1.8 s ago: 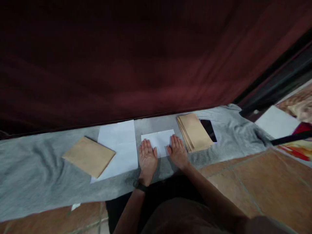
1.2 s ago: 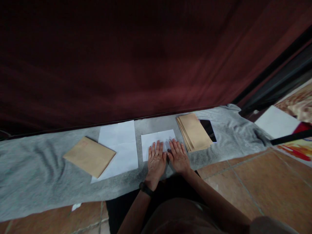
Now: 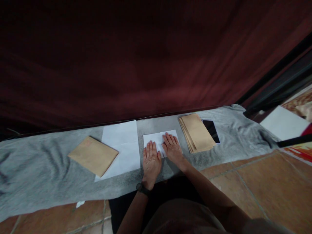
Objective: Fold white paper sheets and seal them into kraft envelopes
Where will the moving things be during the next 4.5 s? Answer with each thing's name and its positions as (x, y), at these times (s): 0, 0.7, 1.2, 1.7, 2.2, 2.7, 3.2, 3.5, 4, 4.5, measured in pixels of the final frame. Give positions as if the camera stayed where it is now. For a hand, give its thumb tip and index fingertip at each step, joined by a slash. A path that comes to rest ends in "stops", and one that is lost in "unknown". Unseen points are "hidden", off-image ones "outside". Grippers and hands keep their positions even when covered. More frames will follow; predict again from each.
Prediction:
folded white paper sheet: (161, 145) (161, 145) (161, 145) (161, 145) (161, 145) (161, 145) (161, 145) (162, 145) (162, 144) (175, 145)
left hand: (158, 154)/(154, 143) (162, 145)/(158, 137) (157, 148)/(151, 139) (153, 153)/(148, 143) (163, 161)/(162, 150) (161, 163)/(158, 151) (160, 164)/(154, 153) (160, 164)/(154, 153) (161, 164)/(156, 152) (160, 158)/(156, 149)
right hand: (164, 145)/(164, 136) (167, 144)/(169, 134) (167, 143)/(169, 134) (167, 143)/(169, 134) (165, 149)/(164, 140) (168, 155)/(169, 143) (175, 152)/(176, 142) (177, 145)/(177, 141) (176, 145)/(177, 146) (175, 154)/(174, 152)

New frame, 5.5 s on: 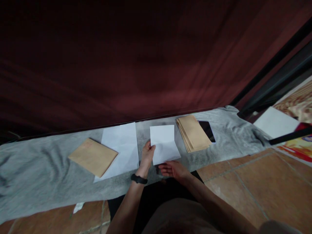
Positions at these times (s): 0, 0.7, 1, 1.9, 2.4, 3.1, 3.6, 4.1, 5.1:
left hand: (157, 145)/(156, 142) (161, 157)/(161, 147) (159, 159)/(155, 149) (160, 151)/(161, 141) (157, 150)/(152, 140) (159, 140)/(159, 132) (160, 139)/(154, 132) (155, 143)/(152, 134) (153, 145)/(150, 137)
right hand: (164, 161)/(162, 164) (164, 160)/(162, 151) (168, 157)/(169, 147) (162, 149)/(160, 141) (167, 146)/(169, 136) (161, 137)/(161, 131) (163, 136)/(167, 128) (165, 136)/(168, 128) (161, 155)/(160, 146)

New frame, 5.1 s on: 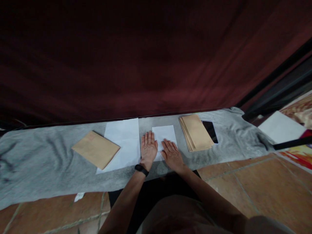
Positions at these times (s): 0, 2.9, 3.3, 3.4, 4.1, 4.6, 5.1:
right hand: (162, 152)/(162, 143) (172, 153)/(173, 143) (171, 152)/(171, 142) (167, 152)/(166, 143) (172, 149)/(174, 140) (168, 148)/(166, 139) (169, 140)/(170, 133)

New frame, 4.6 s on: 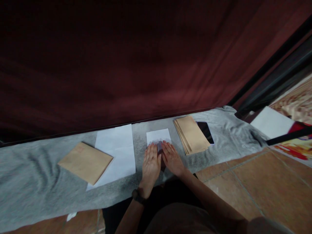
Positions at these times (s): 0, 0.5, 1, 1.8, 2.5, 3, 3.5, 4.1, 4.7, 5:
folded white paper sheet: (159, 148) (159, 148) (159, 148) (156, 136) (157, 155) (157, 155) (156, 150) (156, 149) stops
left hand: (158, 156)/(155, 146) (156, 151)/(152, 141) (155, 144)/(152, 135) (148, 141)/(136, 132) (150, 176)/(158, 168) (149, 173)/(153, 169) (146, 162)/(147, 162) (146, 158)/(143, 151) (146, 154)/(143, 148) (146, 152)/(143, 147)
right hand: (165, 154)/(161, 144) (164, 145)/(165, 137) (162, 139)/(162, 132) (161, 124)/(158, 124) (169, 171)/(163, 171) (172, 166)/(168, 164) (169, 155)/(168, 153) (169, 152)/(169, 143) (168, 149)/(168, 140) (168, 148)/(167, 139)

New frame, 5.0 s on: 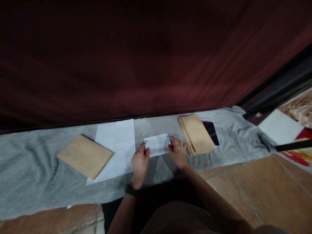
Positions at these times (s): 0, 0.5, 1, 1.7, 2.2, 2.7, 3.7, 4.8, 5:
left hand: (148, 149)/(145, 144) (146, 146)/(145, 142) (146, 145)/(145, 141) (146, 146)/(145, 141) (162, 163)/(156, 150) (162, 165)/(151, 152) (158, 166)/(155, 152) (158, 166)/(150, 154) (157, 166)/(149, 155)
right hand: (170, 146)/(171, 137) (170, 143)/(170, 135) (169, 142)/(170, 134) (155, 162)/(152, 152) (158, 162)/(155, 152) (167, 158)/(167, 147) (162, 164)/(158, 155) (170, 160)/(170, 148) (171, 159)/(171, 148)

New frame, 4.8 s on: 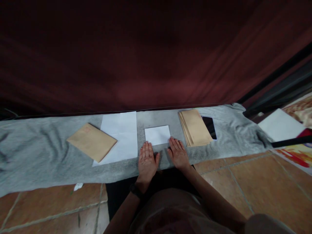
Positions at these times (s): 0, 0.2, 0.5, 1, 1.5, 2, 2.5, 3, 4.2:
left hand: (157, 154)/(150, 143) (156, 154)/(149, 143) (156, 153)/(151, 141) (159, 147)/(158, 137) (156, 147)/(151, 137) (155, 147)/(148, 137) (158, 150)/(159, 140) (156, 148)/(151, 138) (155, 142)/(149, 132)
right hand: (168, 149)/(169, 139) (169, 149)/(169, 139) (169, 149)/(170, 139) (161, 145)/(160, 138) (165, 144)/(166, 135) (166, 143)/(168, 135) (161, 148)/(159, 140) (165, 144)/(167, 135) (164, 139)/(166, 131)

